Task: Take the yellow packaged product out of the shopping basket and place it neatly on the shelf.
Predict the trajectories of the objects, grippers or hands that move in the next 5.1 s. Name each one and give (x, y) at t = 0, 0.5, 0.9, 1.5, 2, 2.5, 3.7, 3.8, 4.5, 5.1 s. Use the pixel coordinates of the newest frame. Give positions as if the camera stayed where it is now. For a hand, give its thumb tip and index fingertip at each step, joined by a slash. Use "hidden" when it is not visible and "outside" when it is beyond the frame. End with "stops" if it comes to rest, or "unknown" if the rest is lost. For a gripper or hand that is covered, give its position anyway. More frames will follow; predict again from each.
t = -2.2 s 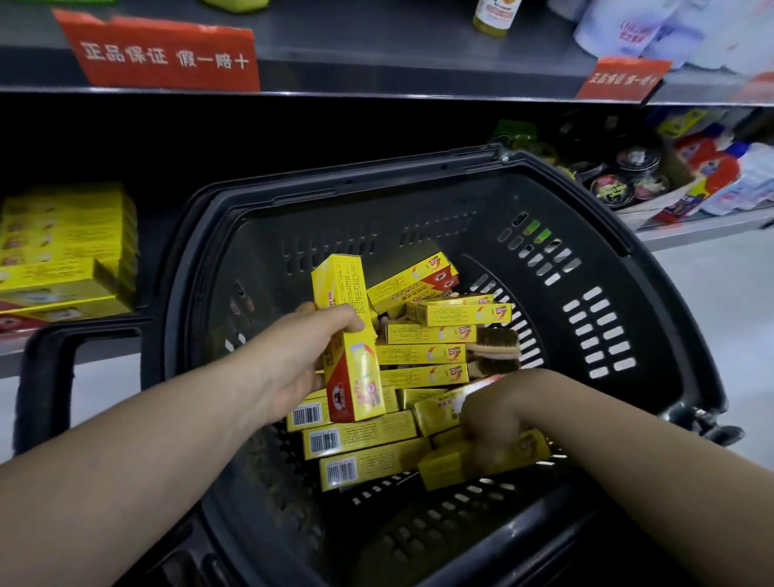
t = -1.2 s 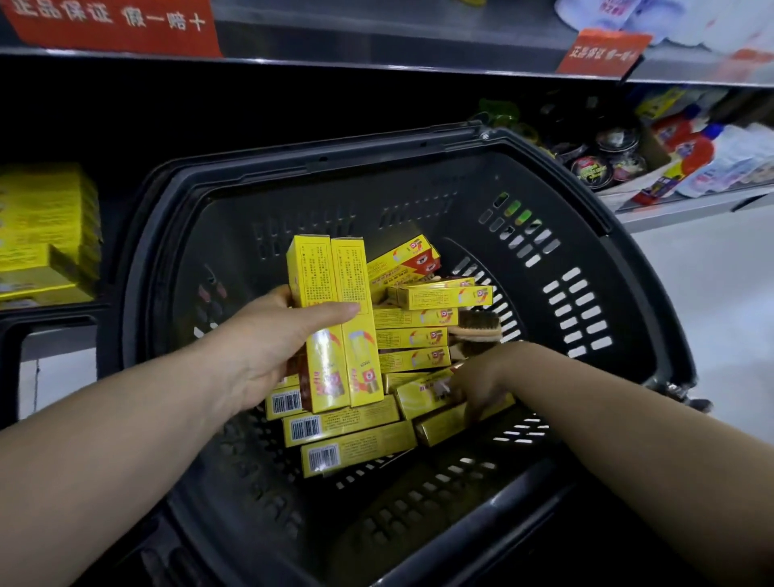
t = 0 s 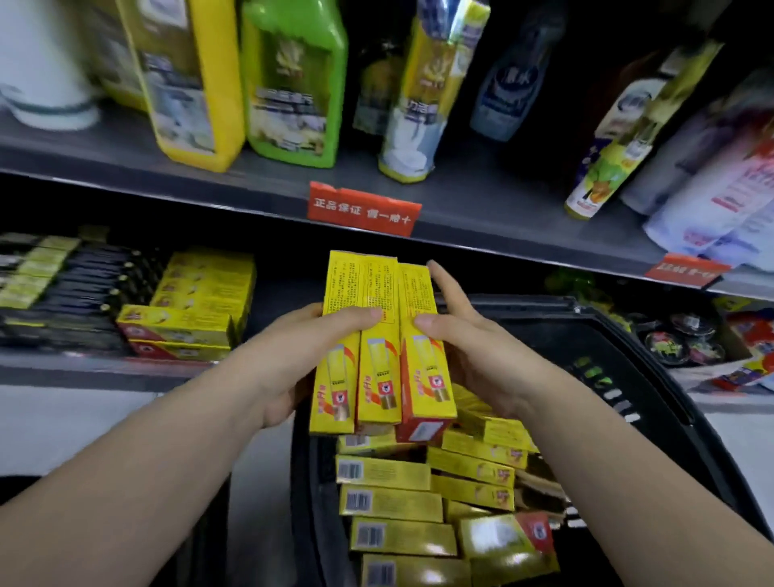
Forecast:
yellow and red box: (337, 343) (86, 312) (15, 316) (16, 306) (36, 307) (73, 306) (70, 303) (83, 306) (214, 268) (189, 271)
yellow and red box: (380, 341) (138, 309) (59, 302) (61, 291) (77, 294) (120, 298) (181, 289) (188, 286) stops
yellow and red box: (426, 351) (247, 341) (217, 265) (181, 300) (182, 313) hidden (175, 322) stops
left hand: (387, 316)/(383, 321) (127, 271)/(147, 288) (49, 273)/(39, 287) (52, 269)/(37, 277) (70, 271)/(56, 280) (103, 279)/(106, 285) (95, 267)/(80, 292) (102, 268)/(89, 290) (118, 287)/(107, 279) (114, 288)/(106, 281)
right hand: (411, 324)/(418, 263) (253, 256)/(252, 275) (233, 247)/(259, 253) (200, 344)/(218, 290) (207, 343)/(210, 290) (98, 253)/(95, 229) (186, 295)/(206, 254) (131, 292)/(122, 210) (227, 266)/(232, 248) (181, 327)/(198, 263)

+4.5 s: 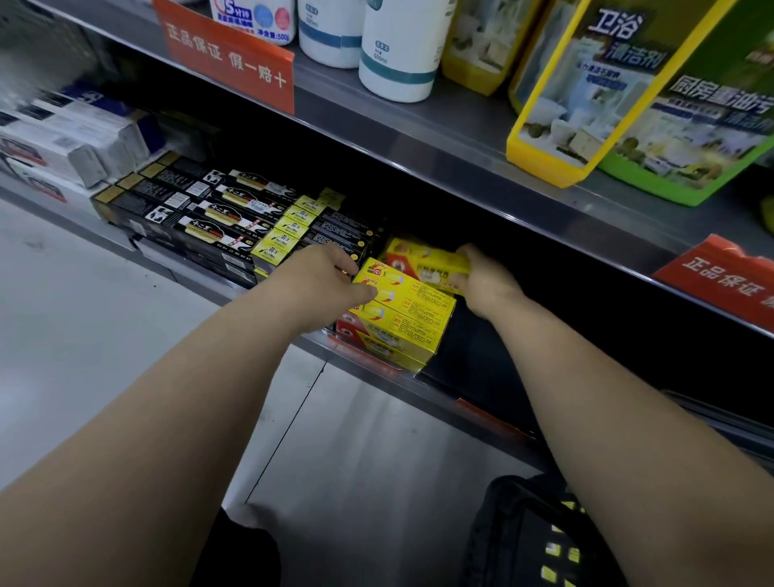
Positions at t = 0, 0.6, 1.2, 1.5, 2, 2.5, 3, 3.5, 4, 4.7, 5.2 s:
yellow and red box: (427, 266) (410, 267) stops
yellow and red box: hidden hidden hidden hidden hidden outside outside outside outside (732, 570) (704, 566)
left hand: (378, 284)/(360, 266) (373, 284)/(359, 269) (379, 280)/(366, 263) (486, 344)/(477, 316) outside outside outside/(755, 568) outside/(743, 549) outside/(748, 559) outside/(759, 560) outside/(732, 546)
right hand: (450, 273)/(456, 252) (394, 330)/(421, 260) (394, 344)/(403, 273) (449, 354)/(454, 317) outside outside/(773, 585) outside/(762, 570) outside outside outside outside

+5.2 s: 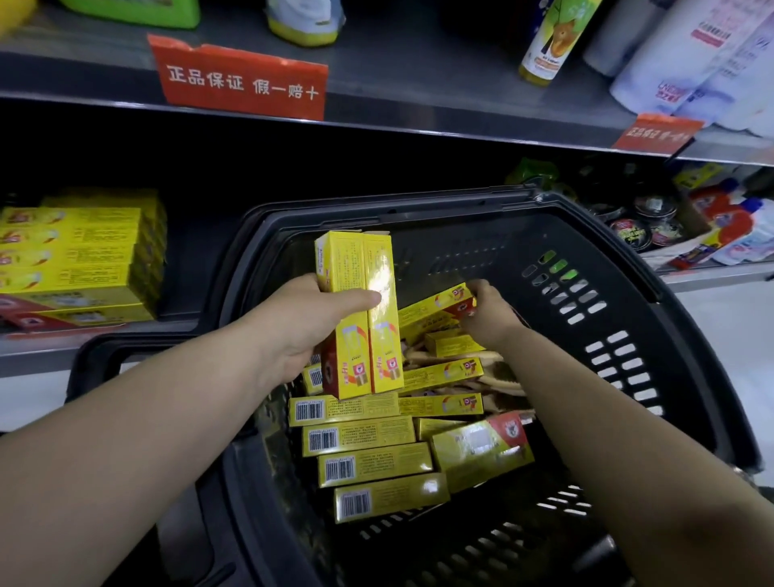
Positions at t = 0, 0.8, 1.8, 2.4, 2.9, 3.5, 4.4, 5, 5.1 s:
yellow and red box: (345, 315) (341, 289) outside outside outside outside outside outside outside
yellow and red box: (383, 312) (391, 289) (8, 244) outside outside outside (82, 147) (91, 185) (85, 181)
yellow and red box: (441, 321) (447, 279) (65, 236) (59, 177) (64, 200) (67, 201) stops
left hand: (382, 298)/(367, 292) (383, 265)/(390, 274) outside outside outside outside outside outside outside
right hand: (462, 317)/(466, 286) (449, 207)/(429, 206) (26, 219)/(38, 245) (77, 190)/(71, 150) (72, 209)/(80, 181) outside (86, 111)/(117, 124) (115, 181)/(125, 189) (110, 182)/(127, 176)

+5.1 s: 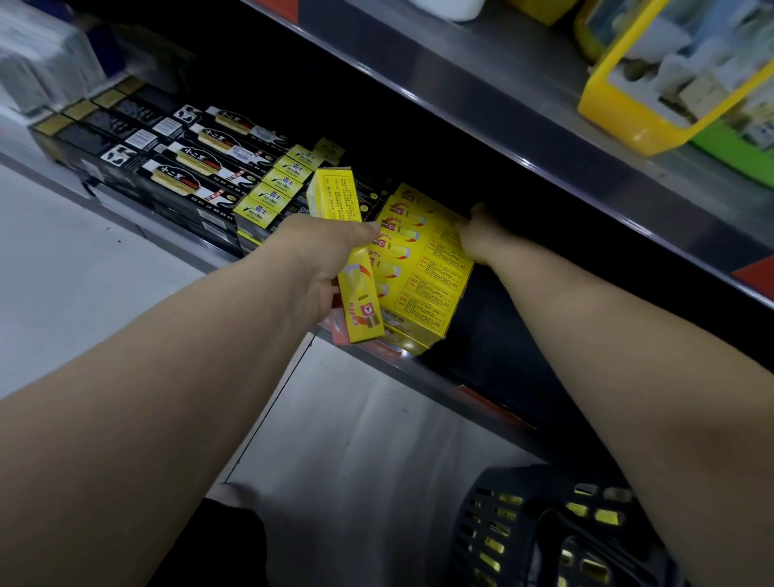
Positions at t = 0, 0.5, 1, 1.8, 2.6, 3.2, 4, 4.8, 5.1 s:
yellow and red box: (347, 257) (431, 273) (464, 193) (444, 198) (447, 204) stops
left hand: (386, 223)/(365, 237) (425, 318)/(406, 236) (419, 292)/(398, 233) (440, 286)/(430, 251) outside outside outside outside outside
right hand: (460, 222)/(467, 217) (431, 301)/(448, 258) (484, 214)/(497, 180) (475, 229)/(491, 195) outside outside outside outside outside

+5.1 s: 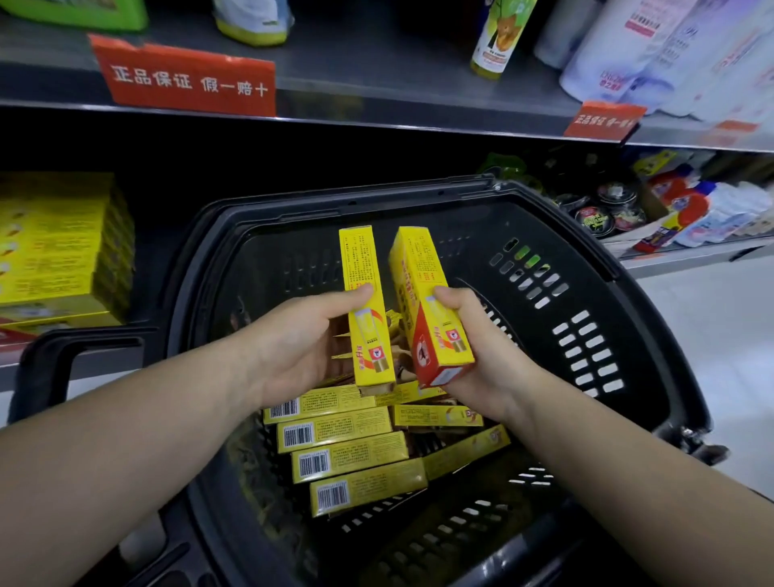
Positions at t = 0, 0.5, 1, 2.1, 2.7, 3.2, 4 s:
yellow and red box: (366, 309) (352, 314) (324, 318) outside outside outside outside
yellow and red box: (429, 306) (391, 314) (360, 320) outside outside outside outside
yellow and red box: (412, 392) (412, 392) (414, 398) (141, 231) outside outside outside
left hand: (377, 293)/(392, 308) (387, 310)/(371, 305) (359, 313)/(344, 312) (3, 226)/(72, 255) outside outside outside
right hand: (425, 295)/(391, 305) (409, 289)/(381, 317) (433, 397)/(405, 375) (121, 223)/(135, 146) outside/(24, 206) outside/(40, 227) (37, 293)/(39, 250)

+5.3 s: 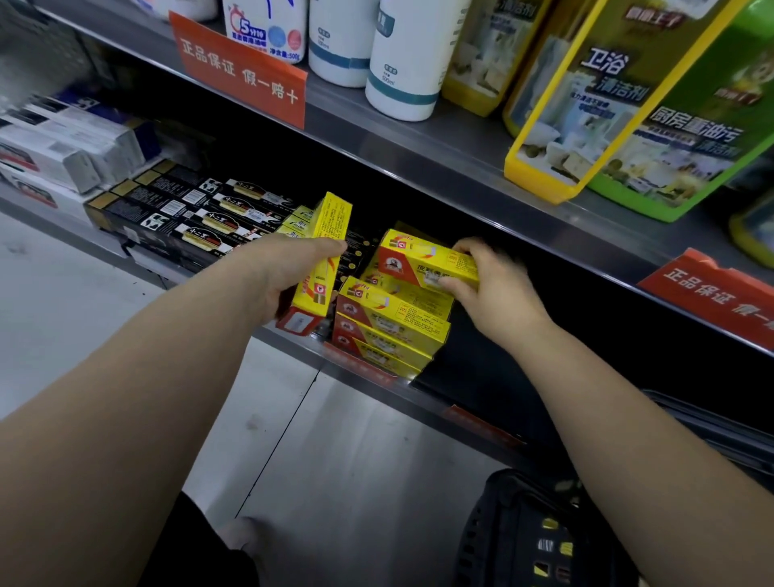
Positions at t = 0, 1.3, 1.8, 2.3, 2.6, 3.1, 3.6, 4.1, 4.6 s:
yellow and red box: (317, 263) (431, 256) (409, 273) (411, 273) (411, 273) (411, 273) hidden hidden hidden
yellow and red box: (427, 261) (404, 288) (404, 288) (404, 288) (404, 288) (404, 288) hidden hidden hidden
left hand: (352, 245)/(333, 262) (366, 313)/(368, 324) (377, 316)/(375, 321) (603, 417)/(621, 407) outside outside outside outside outside
right hand: (439, 275)/(452, 245) (448, 265)/(462, 247) (415, 297)/(427, 267) (632, 420)/(630, 397) outside outside outside outside outside

